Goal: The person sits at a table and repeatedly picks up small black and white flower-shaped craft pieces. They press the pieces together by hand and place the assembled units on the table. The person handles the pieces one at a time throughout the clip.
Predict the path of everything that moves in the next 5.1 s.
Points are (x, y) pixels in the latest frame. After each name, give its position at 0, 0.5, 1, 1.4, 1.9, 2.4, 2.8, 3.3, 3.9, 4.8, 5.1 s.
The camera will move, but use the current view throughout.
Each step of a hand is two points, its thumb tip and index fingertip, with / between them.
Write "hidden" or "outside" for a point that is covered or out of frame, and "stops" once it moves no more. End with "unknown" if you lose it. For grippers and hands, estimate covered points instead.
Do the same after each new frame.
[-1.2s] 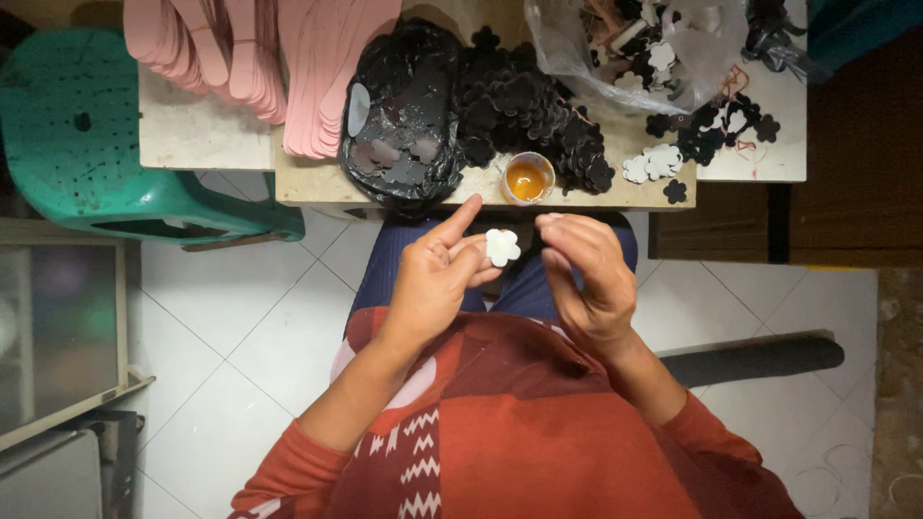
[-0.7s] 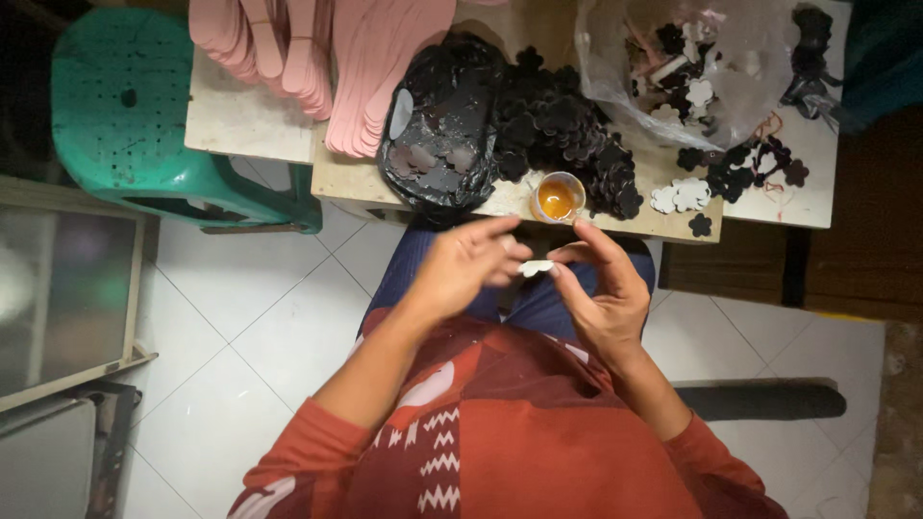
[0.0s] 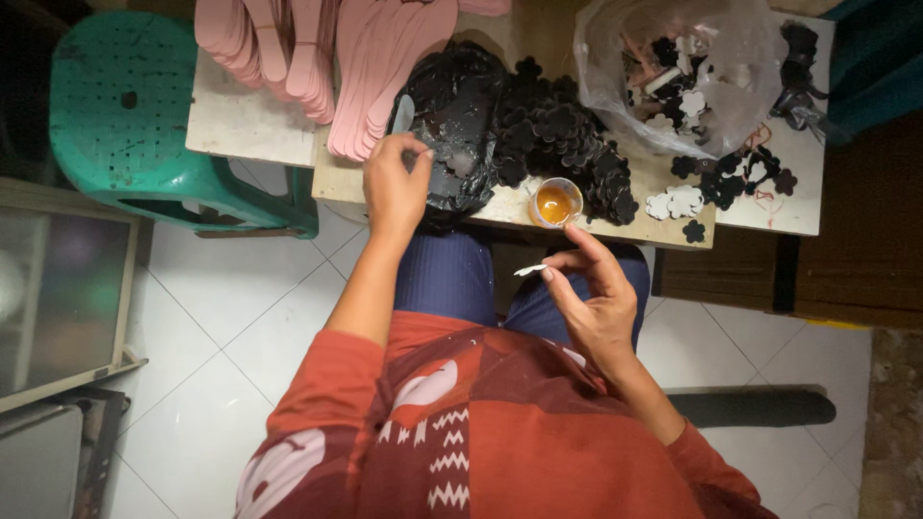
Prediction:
black flower piece with white back: (529, 270) (539, 253) (546, 257) (531, 268) (528, 268) (527, 268) (520, 271) stops
brown flower piece: (414, 157) (520, 254) (518, 252) (525, 259) (524, 258) (524, 258) (518, 261) stops
left hand: (429, 147)/(421, 144) (512, 242)/(511, 227) (503, 252)/(516, 231) (507, 262)/(522, 235) (506, 265)/(519, 235) (519, 269)/(516, 231) (512, 272)/(507, 232) (506, 272)/(504, 230) (511, 273)/(497, 227) (507, 272)/(491, 221) (505, 269)/(489, 220)
right hand: (547, 275)/(572, 227) (555, 258)/(577, 202) (567, 257)/(585, 208) (552, 263)/(574, 209) (549, 262)/(572, 212) (542, 266)/(567, 214) (537, 270)/(561, 217) (527, 273)/(550, 221) stops

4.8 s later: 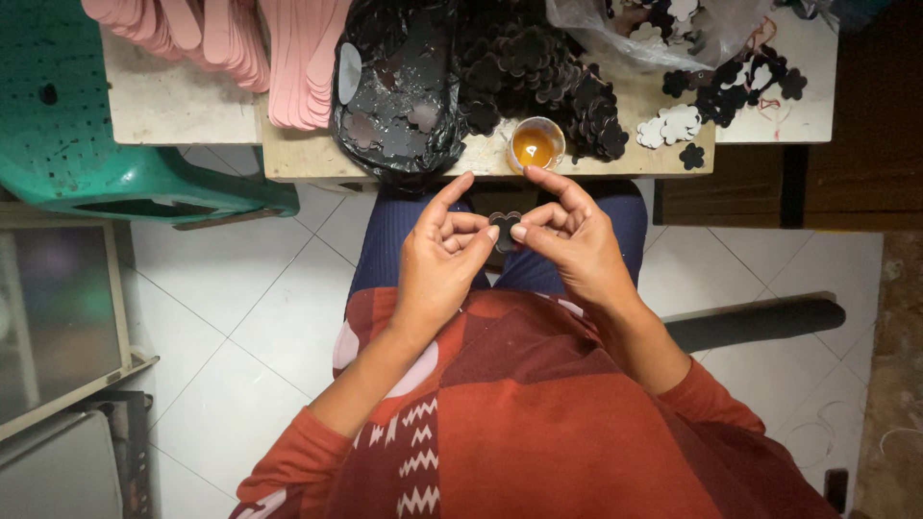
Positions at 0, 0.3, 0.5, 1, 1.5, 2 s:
right hand: (522, 230)/(530, 173) (521, 229)/(529, 171) (519, 229)/(529, 171) (516, 235)/(530, 174) (520, 224)/(530, 169) (535, 215)/(534, 170)

